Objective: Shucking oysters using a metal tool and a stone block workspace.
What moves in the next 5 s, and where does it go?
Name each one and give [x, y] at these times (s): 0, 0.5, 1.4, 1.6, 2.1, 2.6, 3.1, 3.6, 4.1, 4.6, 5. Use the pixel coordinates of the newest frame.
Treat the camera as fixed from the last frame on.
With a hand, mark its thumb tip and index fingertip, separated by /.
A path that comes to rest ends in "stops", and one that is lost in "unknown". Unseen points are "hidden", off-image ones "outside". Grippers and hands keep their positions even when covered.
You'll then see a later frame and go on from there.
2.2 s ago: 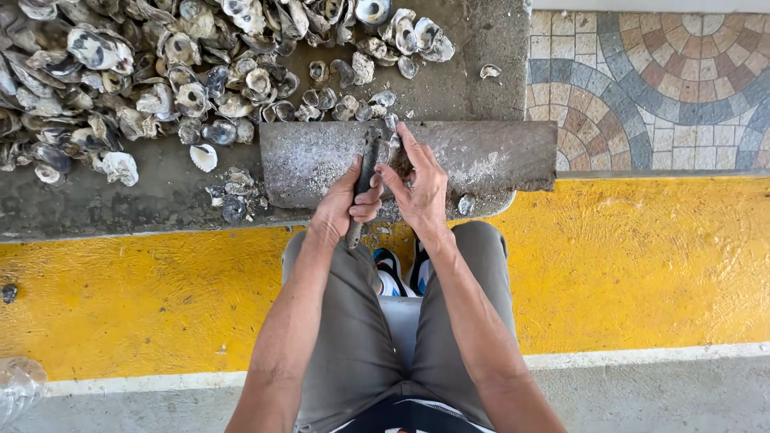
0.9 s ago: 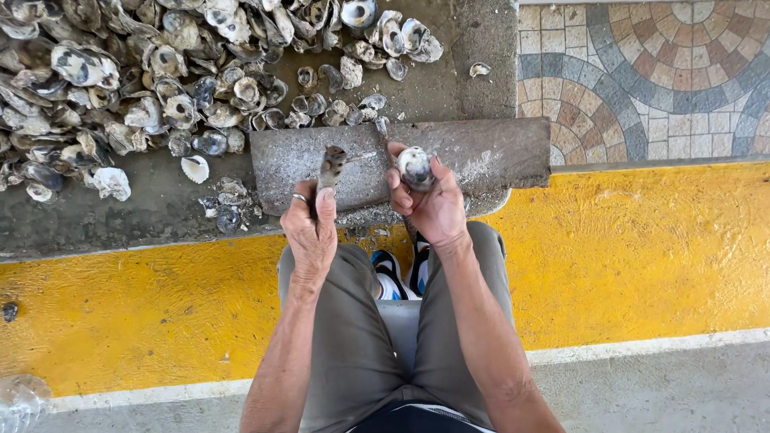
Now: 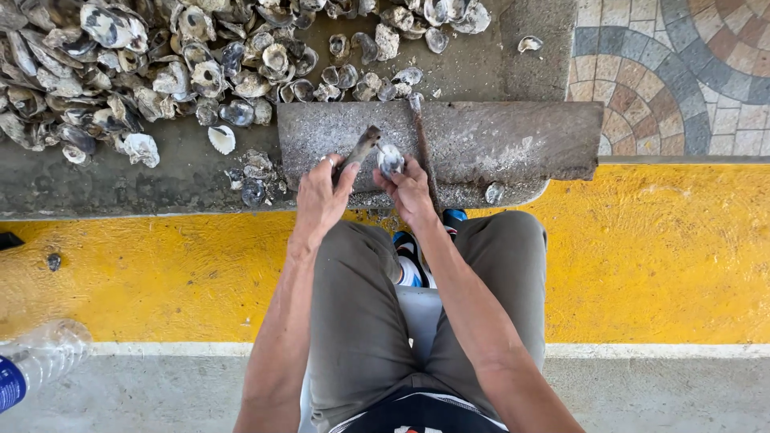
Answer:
grey metal punch tool with spike: [351, 162] [356, 148] [363, 151] [362, 150] [364, 151] [362, 158] [353, 183] [367, 177] [368, 201] [373, 205] [351, 200]
rusty metal striking rod: [425, 156] [425, 156] [391, 162] [368, 147] [355, 148] [402, 161] [399, 187] stops
white and dark grey oyster shell: [390, 160] [385, 151] [377, 160] [377, 160] [377, 160] [377, 160] [391, 147] [411, 162] [405, 166] [438, 154] [440, 164]
left hand: [353, 166]/[347, 167] [362, 149]/[356, 152] [368, 158]/[356, 151] [369, 157]/[357, 149] [364, 164]/[357, 140] [366, 162]/[356, 152] [349, 154]/[366, 181] [367, 163]/[374, 188] [370, 174]/[379, 206] [370, 178]/[382, 196] [371, 187]/[368, 190]
right hand: [391, 169]/[389, 155] [393, 155]/[401, 144] [426, 196]/[432, 182] [419, 192]/[430, 159] [414, 197]/[421, 162] [431, 200]/[434, 169] [390, 179]/[424, 133] [390, 181]/[403, 141] [391, 191]/[397, 147] [417, 173]/[430, 138] [445, 185]/[434, 140]

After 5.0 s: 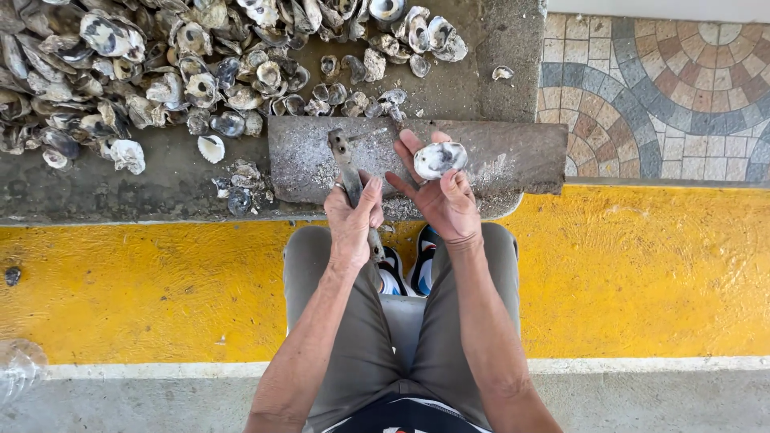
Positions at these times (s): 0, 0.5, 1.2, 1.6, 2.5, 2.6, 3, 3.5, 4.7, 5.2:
grey metal punch tool with spike: [355, 192] [355, 177] [350, 156] [356, 154] [360, 157] [362, 159] [360, 156] [361, 159] [364, 192] [367, 196]
rusty metal striking rod: [410, 156] [410, 156] [410, 156] [410, 156] [409, 169] [403, 166] [404, 136] [394, 144] [412, 161] [412, 161]
white and dark grey oyster shell: [439, 160] [415, 167] [391, 164] [386, 160] [384, 164] [384, 164] [384, 164] [384, 164] [400, 160] [398, 169]
left hand: [374, 181]/[370, 184] [389, 172]/[387, 171] [346, 155]/[350, 163] [359, 153]/[358, 160] [368, 161]/[359, 161] [370, 163]/[358, 170] [368, 159]/[358, 164] [367, 164]/[357, 166] [360, 164]/[376, 193] [375, 179]/[382, 199]
right hand: [447, 176]/[436, 136] [425, 176]/[418, 140] [401, 171]/[403, 155] [399, 165]/[398, 149] [422, 201]/[435, 183] [419, 197]/[430, 182] [435, 184]/[446, 152] [419, 194]/[423, 158] [373, 185]/[394, 124] [376, 201]/[376, 158]

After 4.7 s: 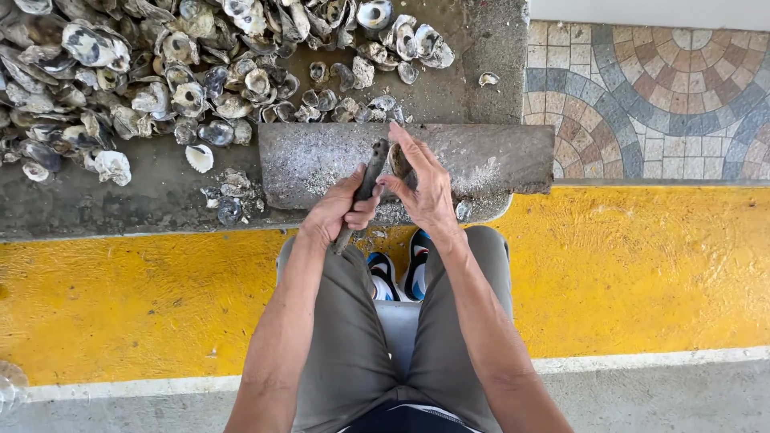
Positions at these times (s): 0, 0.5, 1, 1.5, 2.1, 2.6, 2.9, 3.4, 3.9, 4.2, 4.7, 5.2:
grey metal punch tool with spike: [363, 192] [366, 196] [357, 199] [338, 190] [332, 196] [348, 190] [356, 191] [369, 194] [368, 198] [368, 192] [374, 201] [366, 184]
white and dark grey oyster shell: [398, 160] [397, 169] [456, 148] [407, 168] [400, 163] [373, 182] [378, 181] [353, 183] hidden hidden hidden hidden
narrow pale oyster shell: [405, 40] [405, 40] [405, 40] [405, 40] [405, 40] [405, 40] [405, 40] [405, 40] [405, 40] [405, 40] [413, 40] [395, 62]
left hand: [359, 165]/[376, 193] [374, 179]/[381, 199] [359, 171]/[371, 191] [337, 170]/[349, 168] [332, 185]/[325, 165] [371, 183]/[363, 181] [371, 178]/[373, 182] [349, 183]/[351, 182] outside [314, 59]/[316, 60] [401, 57]/[419, 33] [390, 67]/[387, 73]
right hand: [374, 185]/[394, 125] [377, 201]/[377, 159] [433, 159]/[444, 137] [403, 163]/[396, 149] [399, 164]/[396, 145] [382, 187]/[386, 175] [397, 189]/[397, 182] [378, 215]/[377, 206] [378, 217]/[377, 208] [380, 215]/[378, 205] [376, 209]/[376, 204] [373, 209]/[374, 202]

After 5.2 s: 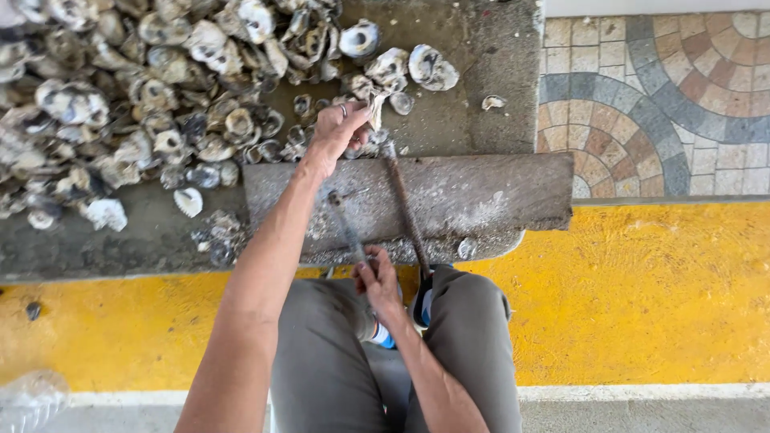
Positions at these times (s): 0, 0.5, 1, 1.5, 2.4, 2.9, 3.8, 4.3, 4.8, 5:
grey metal punch tool with spike: [351, 237] [376, 244] [383, 264] [386, 264] [376, 258] [363, 251] [376, 251] [396, 255] [375, 252] [374, 249]
narrow pale oyster shell: [374, 111] [335, 204] [351, 229] [343, 222] [353, 216] [335, 222] [359, 199] [374, 206] [362, 214] [362, 214]
left hand: [370, 115]/[370, 118] [342, 211]/[340, 195] [345, 230]/[341, 211] [340, 223]/[334, 224] [345, 217]/[346, 220] [341, 224]/[339, 223] [354, 222]/[350, 219] [362, 203]/[353, 195] [338, 202]/[340, 193] [336, 213]/[340, 209]
right hand: [359, 266]/[361, 256] [382, 277]/[377, 264] [395, 292]/[384, 285] [400, 290]/[382, 285] [391, 283]/[376, 283] [376, 276]/[373, 274] [386, 281]/[373, 277] [405, 280]/[389, 278] [389, 273]/[373, 272] [386, 269]/[375, 272]

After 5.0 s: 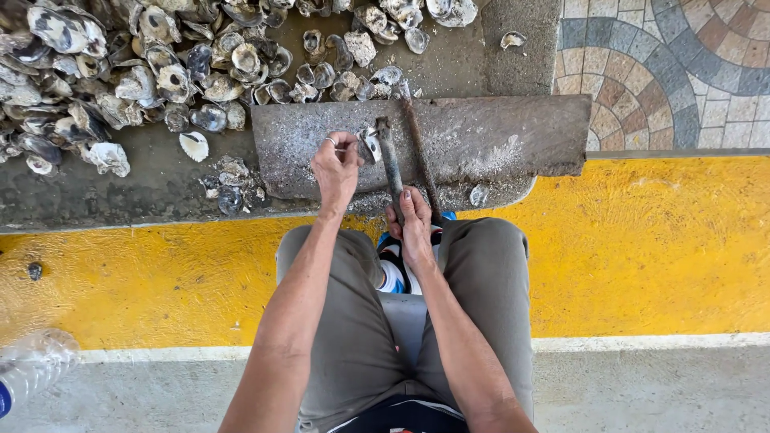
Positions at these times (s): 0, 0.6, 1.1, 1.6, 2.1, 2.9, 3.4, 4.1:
grey metal punch tool with spike: [392, 172] [387, 172] [368, 166] [361, 168] stops
rusty metal striking rod: [419, 149] [419, 149] [423, 149] [433, 148] [407, 162] [403, 155] [387, 147] [419, 154]
left hand: [352, 142]/[356, 139] [395, 172]/[382, 185] [374, 169]/[377, 180] [367, 173]/[366, 178] [369, 169]/[362, 174] [369, 172]/[361, 178] [366, 170]/[358, 171] [369, 172]/[367, 174]
right hand: [405, 190]/[392, 197] [400, 196]/[385, 197] [430, 197]/[441, 170] [437, 182]/[441, 179] [420, 205]/[428, 174] [419, 203]/[421, 167] [413, 209]/[412, 176] [425, 195]/[431, 162]

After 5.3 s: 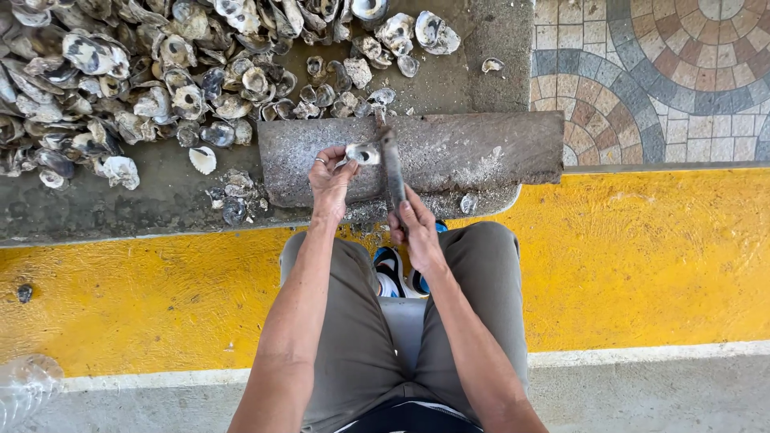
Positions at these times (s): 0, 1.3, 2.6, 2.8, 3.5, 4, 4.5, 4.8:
grey metal punch tool with spike: [395, 180] [384, 175] [339, 177] [335, 178] [333, 174] [332, 183] [322, 172] [352, 181]
rusty metal striking rod: [395, 162] [395, 162] [390, 171] [392, 173] [381, 151] [373, 176] [399, 165] [400, 177]
narrow pale oyster shell: [362, 154] [355, 152] [357, 169] [357, 169] [357, 169] [357, 169] [358, 149] [392, 151]
left hand: [356, 162]/[345, 150] [347, 151]/[345, 136] [333, 196]/[338, 202] [325, 193]/[326, 195] [325, 187]/[319, 180] [324, 191]/[322, 186] [308, 187]/[321, 185] [341, 197]/[354, 200]
right hand: [399, 204]/[396, 183] [390, 194]/[390, 175] [386, 216]/[400, 194] [392, 217]/[403, 197] [393, 195]/[395, 166] [391, 201]/[388, 169] [417, 208]/[407, 172] [400, 163]/[395, 159]

